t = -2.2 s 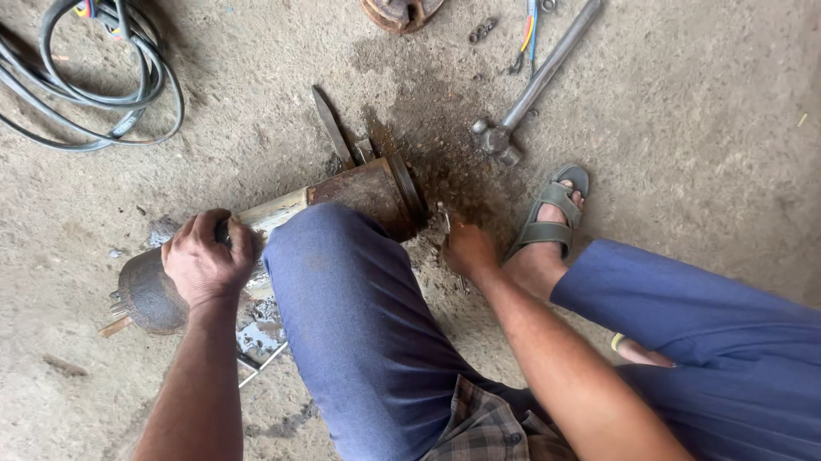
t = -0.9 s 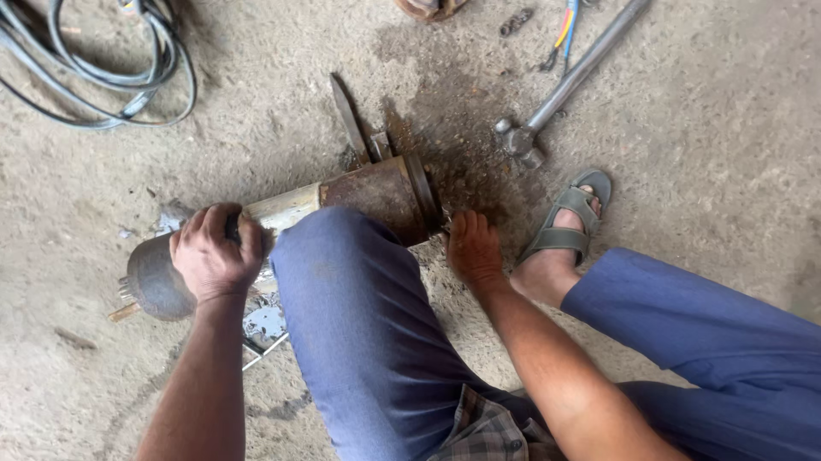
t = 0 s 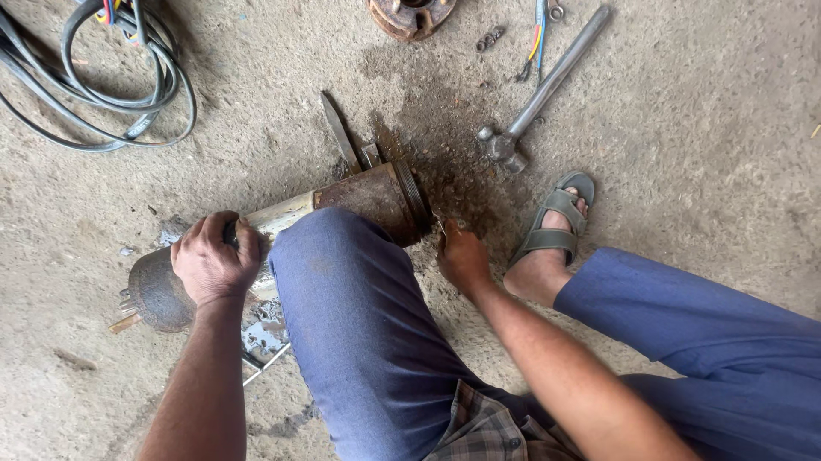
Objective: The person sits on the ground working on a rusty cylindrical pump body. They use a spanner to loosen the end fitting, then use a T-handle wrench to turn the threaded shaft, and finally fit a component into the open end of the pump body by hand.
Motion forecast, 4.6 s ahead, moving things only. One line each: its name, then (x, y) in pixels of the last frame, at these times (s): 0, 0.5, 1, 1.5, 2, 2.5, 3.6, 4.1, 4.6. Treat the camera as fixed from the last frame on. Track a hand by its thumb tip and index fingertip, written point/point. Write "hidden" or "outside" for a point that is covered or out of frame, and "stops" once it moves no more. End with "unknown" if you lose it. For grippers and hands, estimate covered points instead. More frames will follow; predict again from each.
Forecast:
steel ring spanner: (444, 234) (473, 252) (470, 238) (474, 248) (443, 232) (489, 211) (455, 243) (448, 233) (462, 238)
left hand: (241, 223)/(237, 220) (239, 224)/(237, 223) (243, 224)/(237, 220) (244, 228)/(237, 224) (241, 227)/(239, 228) (240, 225)/(236, 224) (246, 232)/(240, 227) (227, 233)/(223, 233) unknown
right hand: (439, 232)/(442, 218) (457, 239)/(463, 250) (453, 221)/(462, 236) (453, 233)/(456, 244) (436, 223)/(443, 208) (473, 204)/(488, 198) (458, 249)/(463, 229) (441, 232)/(447, 216) (454, 206)/(454, 209)

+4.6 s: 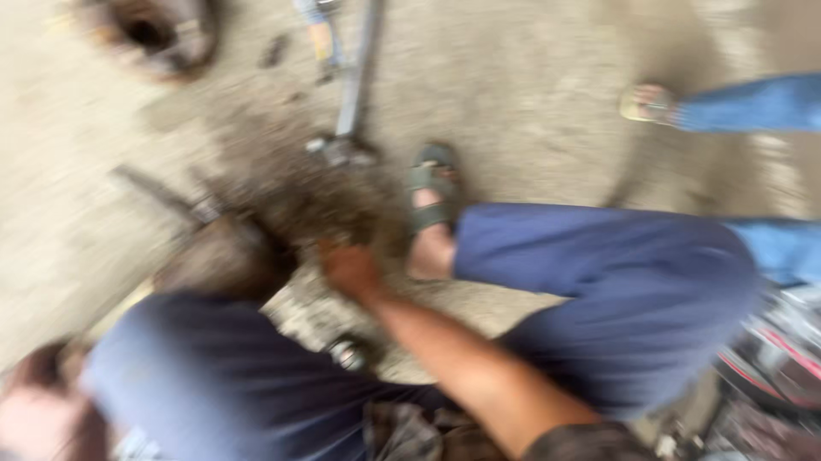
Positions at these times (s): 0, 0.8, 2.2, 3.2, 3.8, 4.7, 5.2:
rusty cylindrical pump body: (136, 343) (140, 330) (139, 339) (141, 341) (135, 346) (198, 383) (221, 389)
steel ring spanner: (339, 256) (365, 254) (350, 267) (331, 259) (357, 230) (298, 206) (322, 211)
right hand: (303, 234)/(312, 234) (332, 244)/(351, 251) (314, 249)/(322, 238) (318, 251)/(318, 218) (333, 228)/(340, 225) (305, 230)/(291, 210) (287, 188)/(312, 209)

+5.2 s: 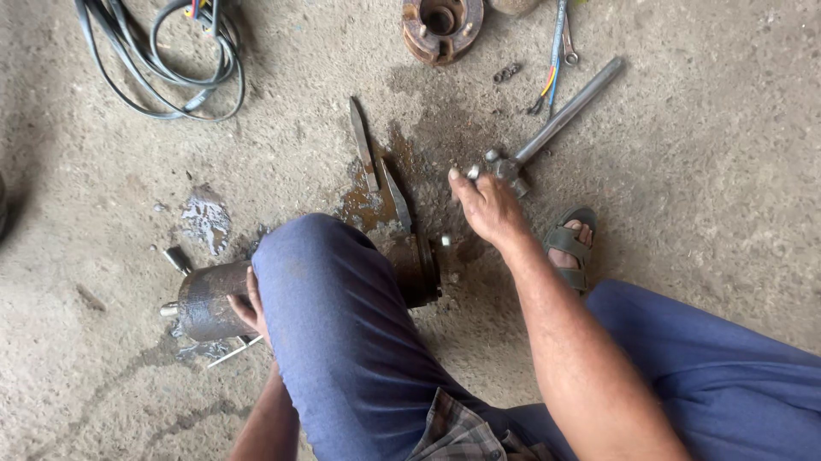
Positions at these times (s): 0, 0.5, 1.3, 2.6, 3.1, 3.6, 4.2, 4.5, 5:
steel ring spanner: (462, 202) (446, 201) (442, 192) (441, 219) (463, 304) (446, 264) stops
left hand: (293, 272)/(266, 251) (305, 264)/(282, 248) (307, 272)/(290, 255) (307, 281)/(297, 260) (296, 274)/(288, 249) (290, 261)/(284, 237) (293, 264)/(288, 243) stops
right hand: (451, 169)/(454, 198) (437, 149)/(442, 184) (437, 157)/(442, 182) (461, 211)/(448, 220) (454, 327)/(474, 332) (428, 277)/(433, 262) (438, 290)/(435, 256) (431, 288)/(434, 264) (435, 296)/(432, 284)

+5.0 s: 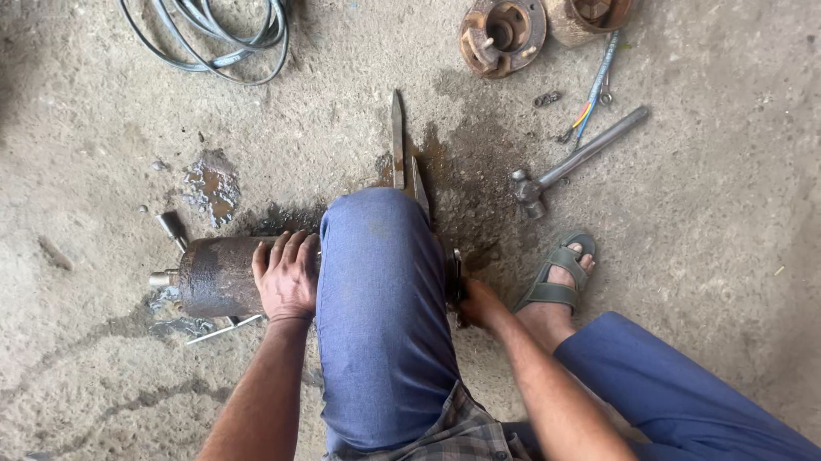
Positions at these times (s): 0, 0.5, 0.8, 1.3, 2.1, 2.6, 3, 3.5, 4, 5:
rusty cylindrical pump body: (316, 273) (316, 274) (316, 274) (318, 273) (315, 272) (314, 222) (318, 180) (322, 197) stops
steel ring spanner: (458, 275) (459, 277) (459, 275) (461, 275) (458, 268) (464, 188) (497, 157) (493, 194) (562, 135) (634, 178)
T-handle socket wrench: (205, 275) (205, 275) (205, 275) (205, 275) (205, 275) (205, 275) (205, 275) (205, 275) (198, 268) (245, 265)
left hand: (317, 254)/(313, 230) (318, 253)/(314, 229) (319, 251)/(315, 227) (320, 254)/(315, 227) (316, 253)/(311, 230) (311, 150)/(299, 144) (340, 162)/(321, 134) (345, 195)/(318, 154) (196, 261)/(169, 254) (269, 261)/(248, 260)
right hand: (445, 300)/(440, 288) (453, 305)/(447, 294) (454, 290)/(452, 283) (453, 300)/(447, 297) (444, 290)/(463, 266) (426, 203)/(456, 204) (471, 152)/(489, 170) (490, 200)/(503, 192) (555, 145)/(567, 121) (625, 197)/(627, 167)

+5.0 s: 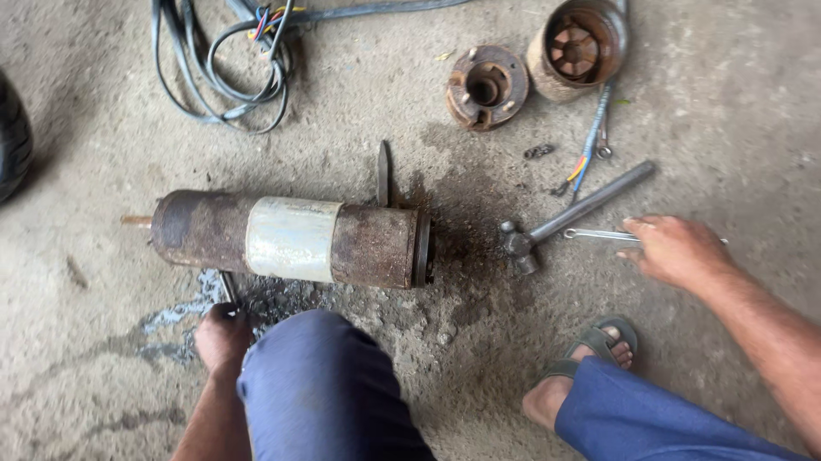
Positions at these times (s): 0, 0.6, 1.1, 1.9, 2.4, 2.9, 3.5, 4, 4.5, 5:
steel ring spanner: (635, 237) (587, 214) (565, 205) hidden hidden hidden hidden hidden hidden (634, 125)
T-handle socket wrench: (231, 301) (236, 311) (134, 369) (377, 306) (428, 314) (461, 252) (493, 237) (497, 242) (501, 246) (505, 245)
left hand: (249, 299)/(231, 296) (248, 313)/(229, 323) (164, 368)/(166, 362) (409, 312)/(404, 306) (458, 306)/(440, 312) (472, 251)/(465, 239) (493, 230)/(506, 239) (489, 235)/(502, 242) (464, 233)/(453, 239) (452, 227)/(445, 234)
right hand: (624, 257)/(627, 225) (594, 233)/(590, 199) (577, 199)/(567, 194) (534, 171)/(543, 155) (445, 220)/(449, 204) (469, 217)/(473, 204) (499, 236)/(503, 228) (498, 260)/(503, 255) (543, 270)/(547, 265) (543, 262)/(547, 259)

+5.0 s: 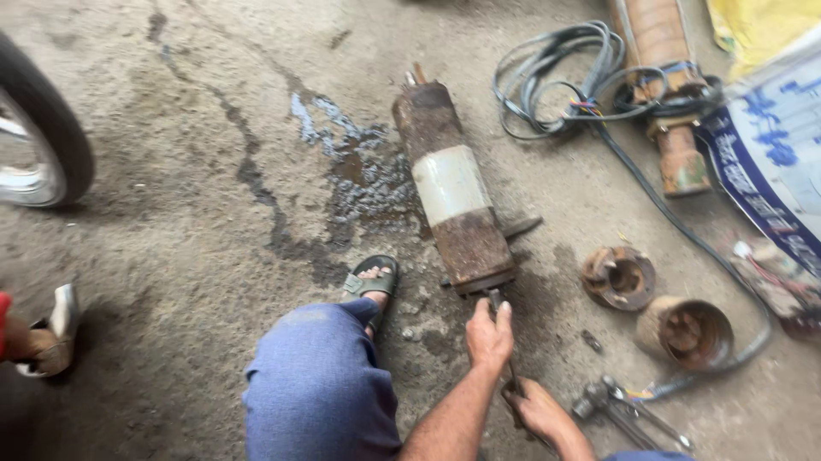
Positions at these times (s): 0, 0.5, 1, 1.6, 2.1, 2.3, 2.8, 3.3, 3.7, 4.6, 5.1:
T-handle socket wrench: (505, 356) (501, 337) (526, 342) (489, 367) (485, 377) (481, 375) (488, 363) (486, 378) (523, 367) (525, 373) (508, 386)
left hand: (508, 306)/(494, 304) (499, 297)/(486, 298) (533, 283)/(518, 277) (485, 311)/(473, 314) (475, 319)/(466, 323) (475, 317)/(466, 321) (473, 304)/(471, 310) (474, 311)/(475, 318) (518, 302)/(518, 308) (522, 301)/(535, 301) (507, 308)/(520, 304)
right hand: (506, 394)/(507, 398) (498, 345)/(500, 346) (514, 358)/(515, 358) (493, 401)/(494, 416) (486, 404)/(489, 419) (485, 401)/(483, 400) (490, 398)/(498, 396) (491, 435)/(502, 414) (521, 420)/(533, 421) outside/(569, 453) outside/(500, 460)

